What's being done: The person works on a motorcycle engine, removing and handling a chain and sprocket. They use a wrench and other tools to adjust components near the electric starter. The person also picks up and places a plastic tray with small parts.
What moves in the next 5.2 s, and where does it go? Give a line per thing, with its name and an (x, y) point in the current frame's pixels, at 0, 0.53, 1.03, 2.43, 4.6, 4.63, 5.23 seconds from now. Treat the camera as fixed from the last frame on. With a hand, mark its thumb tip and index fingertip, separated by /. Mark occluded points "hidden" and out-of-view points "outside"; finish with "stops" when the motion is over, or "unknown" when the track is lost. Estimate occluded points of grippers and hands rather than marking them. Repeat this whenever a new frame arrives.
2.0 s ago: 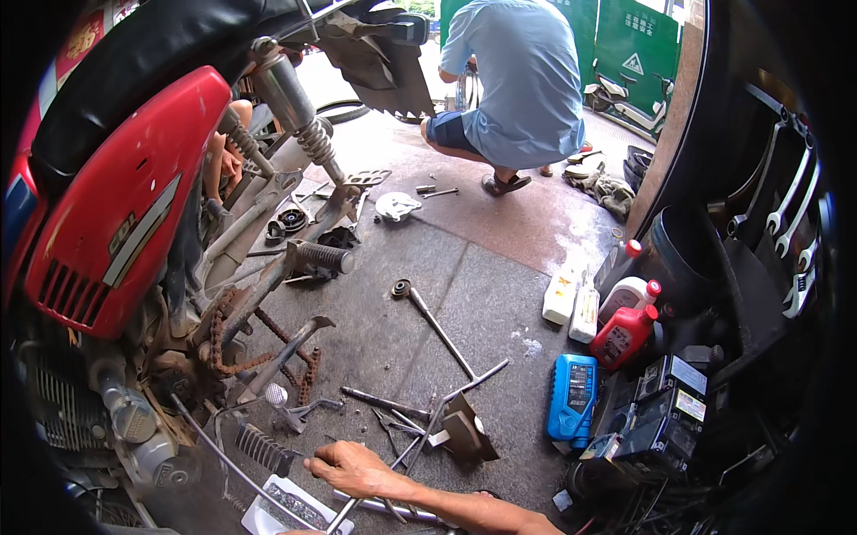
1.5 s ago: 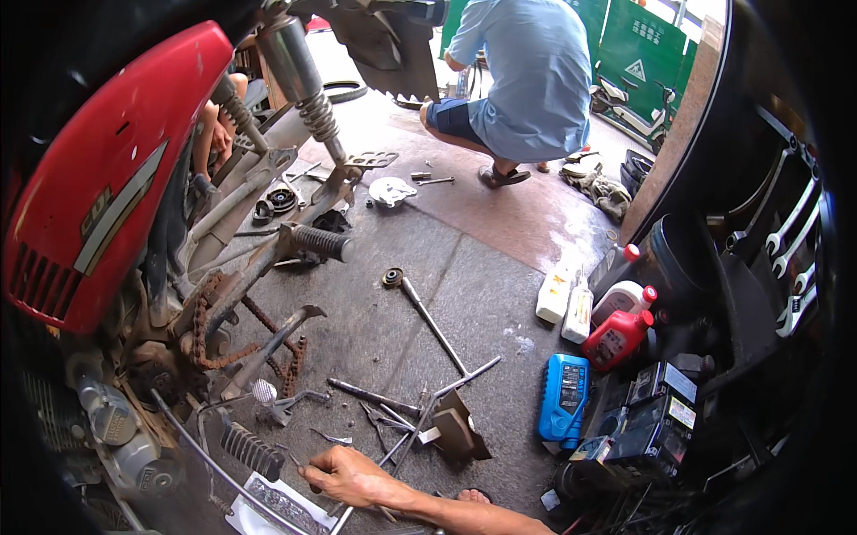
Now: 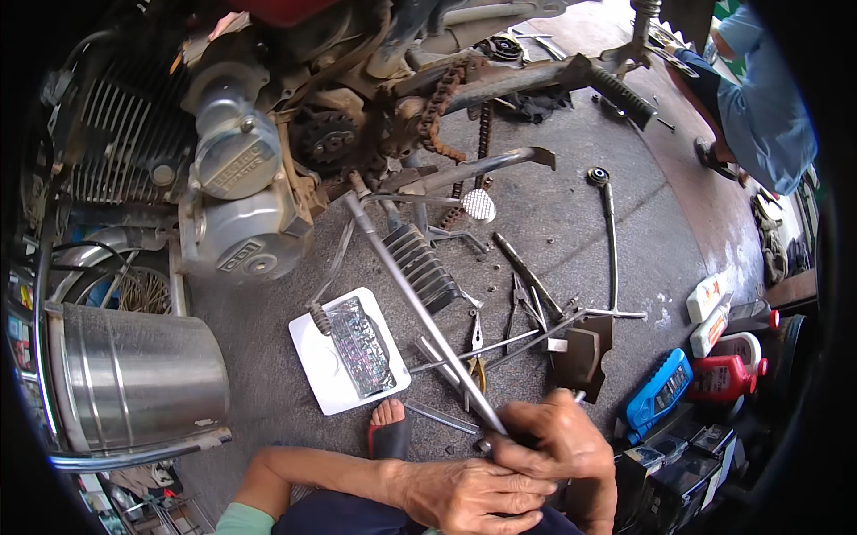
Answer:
long T-handle socket wrench: (426, 318) (665, 320) (656, 299) (638, 267) stops
white plastic tray: (348, 350) (348, 350) (348, 350) (348, 350) (668, 229) (669, 229) (637, 176)
left hand: (507, 530)/(519, 514) (430, 396)/(426, 365) (453, 394)/(445, 369) (368, 326)/(369, 306) (401, 357)/(423, 362) (402, 359)/(423, 363) (443, 378)/(448, 369)
right hand: (491, 439)/(509, 432) (655, 376)/(661, 385) (645, 323)/(648, 321) (493, 169)/(496, 162) (663, 257)/(662, 254) (664, 257)/(664, 253) (630, 207)/(625, 210)

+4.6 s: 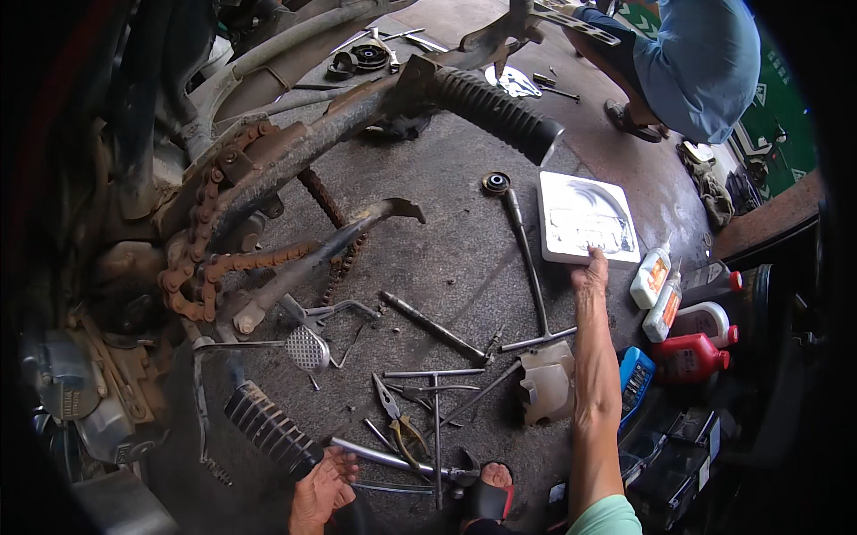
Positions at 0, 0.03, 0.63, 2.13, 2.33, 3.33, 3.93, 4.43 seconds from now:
white plastic tray: (588, 219) (589, 218) (544, 195) (536, 220) stops
rusty drive chain: (198, 234) (198, 234) (198, 234) (169, 280) (108, 264) (279, 56) (132, 346) (104, 351)
left hand: (318, 458)/(345, 451) (319, 460)/(345, 452) (363, 476)/(369, 458) (189, 306)/(189, 335) (117, 289)/(128, 319) (170, 280)/(132, 211) (141, 423)/(120, 396) (145, 415)/(105, 386)
right hand: (587, 245)/(586, 240) (588, 244)/(587, 238) (532, 223)/(528, 223) (395, 213)/(402, 220) (269, 150)/(276, 110) outside (193, 252)/(166, 214) (132, 321)/(122, 278)

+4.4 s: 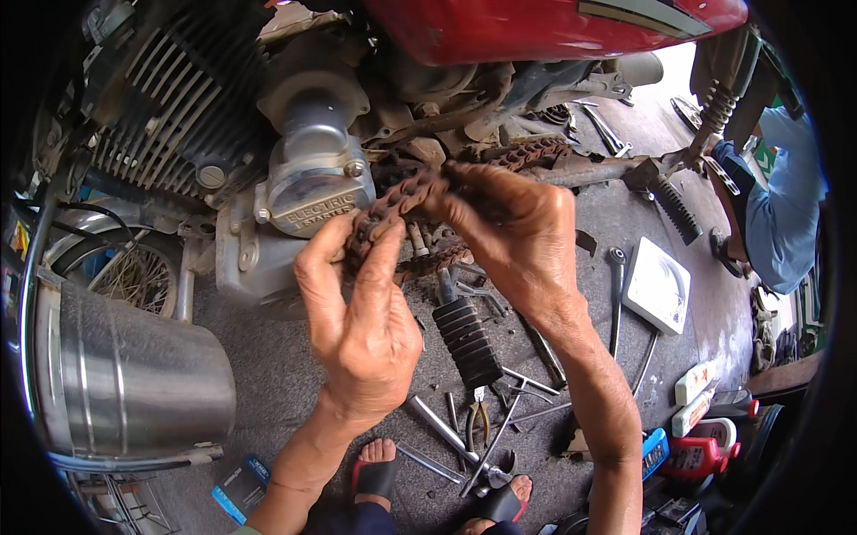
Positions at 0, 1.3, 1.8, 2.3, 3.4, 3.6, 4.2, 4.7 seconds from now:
rusty drive chain: (404, 198) (414, 174) (408, 174) (419, 145) (393, 153) (426, 153) (440, 153) (426, 156)
left hand: (379, 275)/(396, 223) (417, 277)/(400, 224) (417, 301)/(404, 266) (416, 302)/(419, 264) (399, 306)/(406, 259) (383, 290)/(388, 249) (368, 263)/(373, 242) (353, 243)/(365, 209)
right hand: (441, 196)/(448, 163) (429, 189)/(466, 169) (428, 182)/(475, 169) (438, 156)/(480, 152) (426, 155)/(465, 146) (471, 207)/(496, 200) (468, 247)/(473, 224) (477, 219)/(479, 209)

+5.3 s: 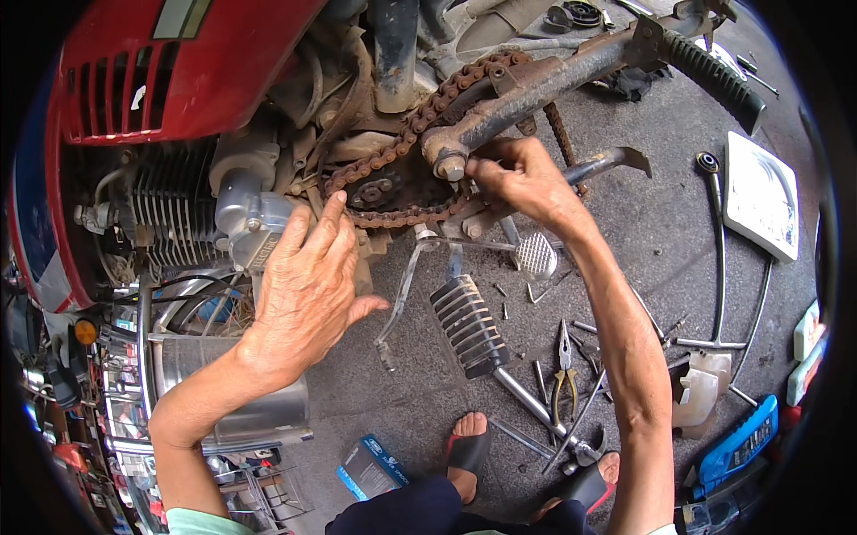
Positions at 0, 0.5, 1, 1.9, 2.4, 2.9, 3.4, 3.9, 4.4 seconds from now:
rusty drive chain: (404, 142) (398, 145) (359, 160) (360, 163) (391, 147) (420, 129) (417, 137) (417, 134) (398, 131)
left hand: (376, 302)/(339, 234) (377, 307)/(340, 228) (389, 298)/(359, 230) (414, 300)/(384, 241) (431, 315)/(425, 273) (561, 318)/(554, 297) (554, 330)/(534, 335) (566, 327)/(546, 333) (544, 344)/(532, 337)
right hand: (469, 166)/(470, 159) (489, 198)/(509, 198) (398, 137)/(397, 123) (400, 128)/(400, 119) (596, 148)/(604, 156) (525, 221)/(531, 201) (547, 180)/(554, 158) (547, 197)/(547, 175) (596, 195)/(607, 225)

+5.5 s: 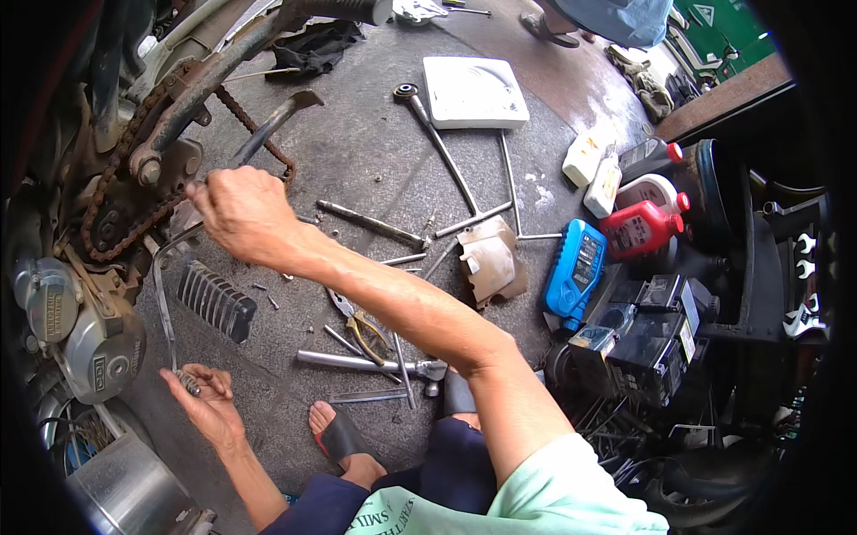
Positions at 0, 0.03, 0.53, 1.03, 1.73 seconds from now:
metal sprocket cover: (493, 261) (493, 261) (484, 247) (459, 287) (305, 337)
left hand: (162, 374)/(202, 381) (162, 376)/(204, 380) (333, 372)/(340, 382) (370, 353)/(379, 342) (284, 390)/(312, 350)
right hand: (194, 188)/(225, 205) (200, 187)/(230, 204) (468, 276)/(480, 263) (500, 275)/(482, 268) (350, 362)/(344, 352)

